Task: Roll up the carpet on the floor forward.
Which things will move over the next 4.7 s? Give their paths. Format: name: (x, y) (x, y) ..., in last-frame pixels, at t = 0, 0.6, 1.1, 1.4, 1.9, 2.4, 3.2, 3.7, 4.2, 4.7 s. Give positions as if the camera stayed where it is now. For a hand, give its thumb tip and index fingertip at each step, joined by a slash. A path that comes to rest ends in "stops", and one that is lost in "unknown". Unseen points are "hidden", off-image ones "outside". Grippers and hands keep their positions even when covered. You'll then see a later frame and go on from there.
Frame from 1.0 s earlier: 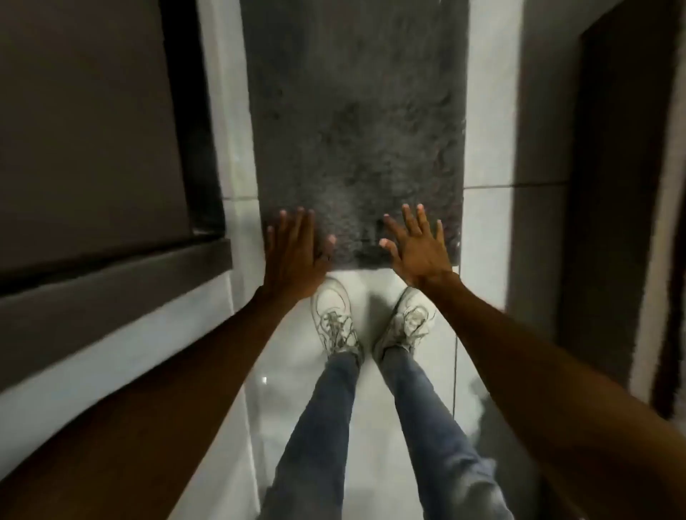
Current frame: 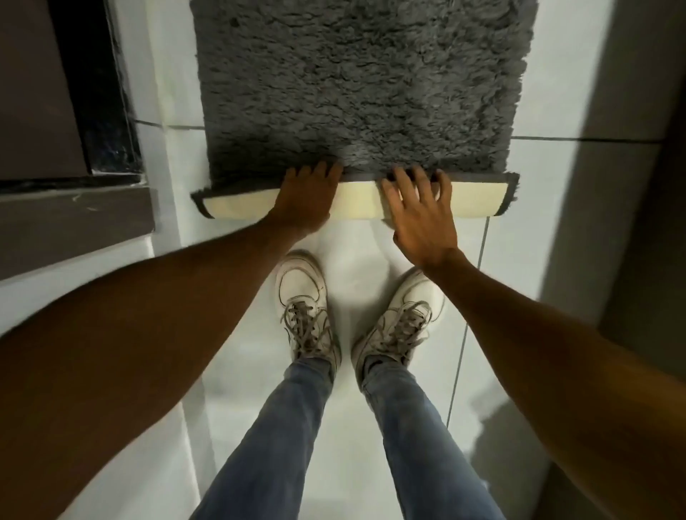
gray shaggy carpet with cream backing: (359, 113) (365, 127) (368, 115) (371, 100) (377, 98) (385, 95) (394, 44) (392, 128) (397, 86) (400, 148)
left hand: (318, 205)/(331, 165) (333, 232)/(323, 210) (355, 208)/(341, 178) (365, 204)/(349, 156) (361, 237)/(349, 187) (367, 180)/(363, 142) (369, 131)/(356, 105) (372, 244)/(365, 203) (378, 121)/(364, 85) (382, 215)/(366, 161)
right hand: (399, 217)/(392, 182) (404, 241)/(403, 216) (383, 211)/(403, 170) (375, 206)/(386, 158) (390, 237)/(385, 197) (387, 230)/(395, 190) (403, 181)/(398, 116) (408, 233)/(400, 163) (410, 181)/(417, 92) (423, 216)/(413, 154)

